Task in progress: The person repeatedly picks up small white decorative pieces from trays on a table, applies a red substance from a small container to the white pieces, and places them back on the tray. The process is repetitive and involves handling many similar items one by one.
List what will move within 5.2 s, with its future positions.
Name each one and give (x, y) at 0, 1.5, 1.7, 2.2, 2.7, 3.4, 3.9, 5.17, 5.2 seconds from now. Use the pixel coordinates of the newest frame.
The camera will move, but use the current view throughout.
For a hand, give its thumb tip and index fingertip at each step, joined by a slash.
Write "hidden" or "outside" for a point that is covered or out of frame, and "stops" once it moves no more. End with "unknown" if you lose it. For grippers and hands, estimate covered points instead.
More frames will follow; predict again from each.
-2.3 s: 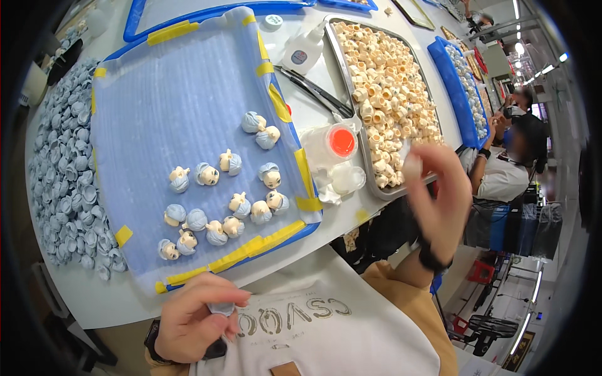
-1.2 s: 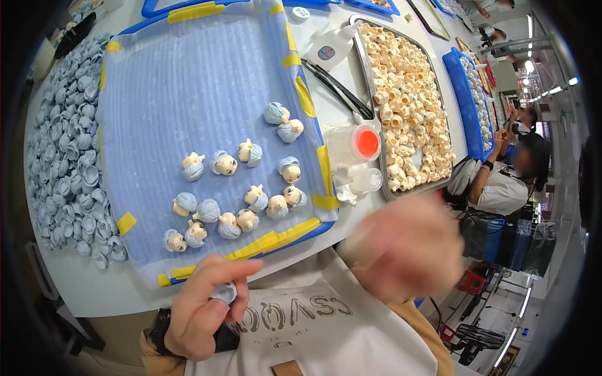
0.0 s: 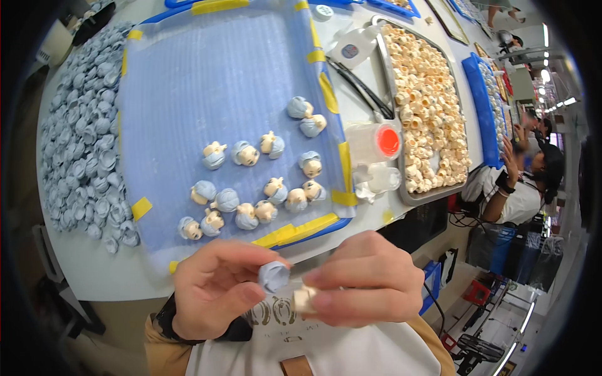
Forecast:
cream doll head piece: (305, 300) (286, 273) (334, 259) (317, 200) stops
light blue hair shell: (274, 276) (290, 276) hidden hidden hidden (315, 202) stops
handful of light blue hair shells: hidden hidden hidden hidden hidden (79, 237) (73, 230) (207, 288) (214, 281)
left hand: (257, 294)/(262, 255) (282, 268)/(270, 228) (246, 327)/(220, 274) (55, 198)/(38, 172) (95, 242)/(57, 209) (90, 237)/(67, 213) (86, 235)/(62, 212) (184, 275)/(210, 237) (183, 266)/(212, 230)
right hand: (309, 300)/(319, 295) (274, 286)/(280, 251) (305, 261)/(302, 233) (326, 231)/(323, 187) (325, 241)/(321, 204) (326, 229)/(326, 196) (323, 235)/(321, 205) (205, 313)/(163, 303) (210, 306)/(168, 294)

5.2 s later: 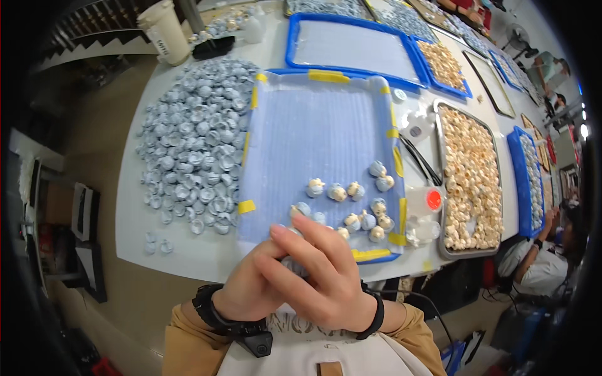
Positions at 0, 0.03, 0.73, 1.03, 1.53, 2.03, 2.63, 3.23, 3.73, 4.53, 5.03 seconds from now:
handful of light blue hair shells: (293, 266) (300, 263) (230, 240) (150, 210) (151, 218) (294, 277) (302, 269) (300, 272) (301, 281) (300, 278) (318, 281)
cream doll head piece: hidden hidden hidden hidden hidden hidden (329, 276) (333, 275) (342, 274) (440, 203) (396, 279)
light blue hair shell: hidden hidden hidden hidden hidden (309, 272) (320, 264) (321, 272) (323, 275) (319, 273) (337, 276)
left hand: (282, 251)/(308, 233) (282, 246)/(310, 230) (217, 239)/(240, 225) (153, 206)/(153, 198) (157, 214)/(162, 206) (306, 281)/(325, 258) (320, 271)/(324, 262) (314, 273)/(327, 270) (322, 287)/(323, 274) (304, 275)/(317, 286) (326, 289)/(334, 279)
right hand: (282, 285)/(264, 261) (289, 281)/(271, 256) (271, 291)/(274, 253) (463, 233)/(473, 218) (471, 246)/(474, 237) (350, 304)/(341, 290) (331, 283)/(326, 257) (335, 294)/(328, 282) (348, 285)/(347, 273) (443, 208)/(447, 195) (392, 290)/(403, 269)

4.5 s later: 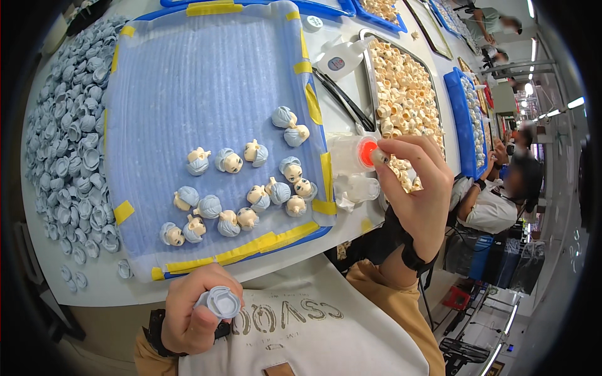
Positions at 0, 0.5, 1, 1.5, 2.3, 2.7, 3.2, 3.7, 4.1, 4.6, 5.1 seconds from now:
handful of light blue hair shells: (207, 303) (230, 300) (238, 306) (186, 312) (212, 294) (233, 300) (225, 299) (211, 291) (210, 292) (211, 293) (220, 294)
cream doll head piece: (379, 157) (336, 290) (266, 303) (279, 227) (278, 211) stops
light blue hair shell: (224, 302) (250, 300) (254, 303) (274, 230) (272, 218) stops
cream doll head piece: hidden hidden hidden hidden (408, 179) (284, 291) (269, 291) (382, 156) (376, 154) (383, 163) (291, 294)
light blue hair shell: hidden hidden hidden hidden (224, 286) (262, 289) (253, 297) (243, 279) (241, 283) (245, 282) (263, 284)
left hand: (202, 318)/(234, 299) (241, 324)/(252, 286) (272, 322)/(255, 284) (161, 299)/(207, 315) (238, 302)/(222, 251) (269, 304)/(264, 275) (269, 316)/(249, 279) (238, 298)/(233, 260) (242, 302)/(237, 265) (250, 304)/(235, 266) (265, 306)/(252, 268)
right hand: (383, 163)/(388, 146) (332, 292)/(343, 276) (273, 317)/(269, 293) (275, 246)/(277, 214) (414, 181)/(418, 174) (292, 293)/(283, 294) (284, 300)/(274, 289) (388, 165)/(394, 148) (383, 162)/(383, 146) (383, 175)/(396, 159) (301, 294)/(302, 281)

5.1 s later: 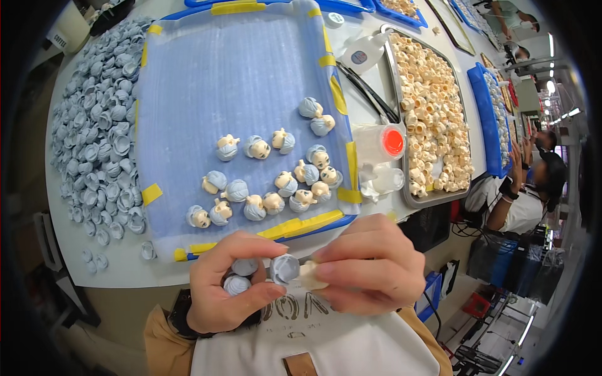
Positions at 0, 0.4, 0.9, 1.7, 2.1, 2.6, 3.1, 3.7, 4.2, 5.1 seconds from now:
handful of light blue hair shells: (241, 275) (238, 284) (235, 278) (208, 274) (239, 273) (247, 284) (237, 283) (240, 287) (241, 274) (234, 269)
cream doll head piece: (311, 275) (294, 284) (281, 281) (293, 214) stops
light blue hair shell: (285, 269) (279, 284) (270, 278) (286, 220) stops
cream doll head piece: hidden hidden hidden hidden (427, 181) (309, 276) (276, 279) (411, 148) (404, 149) (286, 267)
light blue hair shell: hidden hidden hidden hidden (249, 267) (265, 277) (249, 273) (248, 267) (248, 261) (272, 261)
left hand: (285, 290)/(276, 251) (284, 306)/(275, 266) (266, 287)/(267, 268) (205, 275)/(214, 234) (242, 270)/(252, 231) (269, 289)/(282, 259) (269, 285)/(268, 262) (221, 281)/(268, 280) (230, 264)/(260, 236) (271, 281)/(266, 240)
right hand: (322, 279)/(323, 261) (299, 289)/(295, 274) (274, 286)/(275, 254) (439, 189)/(448, 175) (429, 186)/(433, 176) (313, 293)/(302, 291) (282, 291)/(273, 264) (419, 162)/(418, 139) (410, 158)/(415, 142) (305, 273)/(296, 257)

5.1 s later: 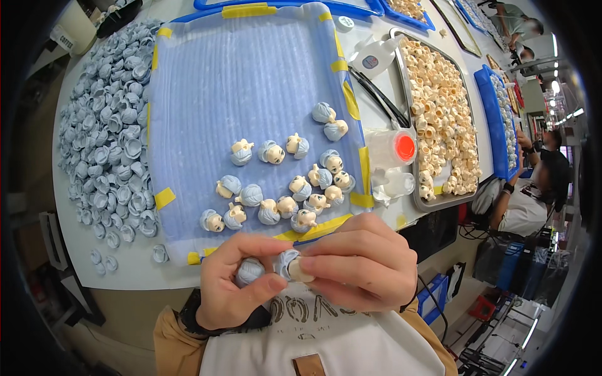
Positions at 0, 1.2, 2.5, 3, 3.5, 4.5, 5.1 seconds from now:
handful of light blue hair shells: (249, 273) (259, 294) (207, 300) (221, 308) (214, 308) (199, 308) (216, 294)
cream doll head piece: (301, 270) (320, 297) hidden hidden hidden hidden hidden
light blue hair shell: (287, 264) (304, 294) hidden hidden hidden hidden hidden
left hand: (286, 283)/(281, 244) (301, 314)/(295, 282) (236, 298)/(243, 283) (262, 306)/(248, 296) (224, 301)/(229, 257) (211, 317)/(215, 260) (234, 294)/(244, 265)
right hand: (319, 276)/(313, 260) (329, 298)/(323, 285) (329, 246)/(327, 215) (281, 245)/(287, 204) (332, 247)/(319, 230) (349, 246)/(338, 228) (291, 259)/(269, 238)

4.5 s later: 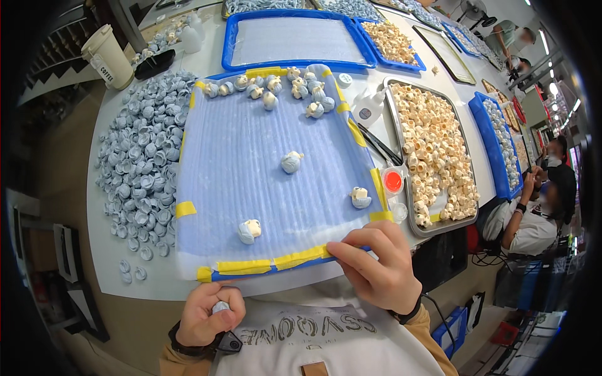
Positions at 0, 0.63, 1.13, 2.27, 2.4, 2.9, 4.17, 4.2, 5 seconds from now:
handful of light blue hair shells: (221, 308) (236, 306) (236, 307) (242, 287) (257, 303) hidden (264, 289) stops
cream doll head piece: hidden hidden hidden (447, 201) (432, 211) (312, 272) (402, 183) (403, 183) (303, 279)
light blue hair shell: hidden hidden hidden (235, 255) (274, 285) (298, 289) (289, 282) (288, 282) (294, 287)
left hand: (231, 315)/(239, 272) (252, 304)/(262, 284) (253, 310)/(256, 300) (225, 253)/(249, 235) (262, 287)/(296, 278) (289, 286)/(315, 282) (281, 292)/(300, 273) (280, 293)/(298, 272) (299, 307)/(291, 271)
right hand: (349, 262)/(337, 244) (301, 276)/(284, 256) (350, 244)/(346, 222) (443, 206)/(446, 194) (409, 256)/(408, 244) (316, 286)/(315, 274) (409, 191)/(410, 176) (410, 192)/(411, 177) (311, 302)/(307, 269)

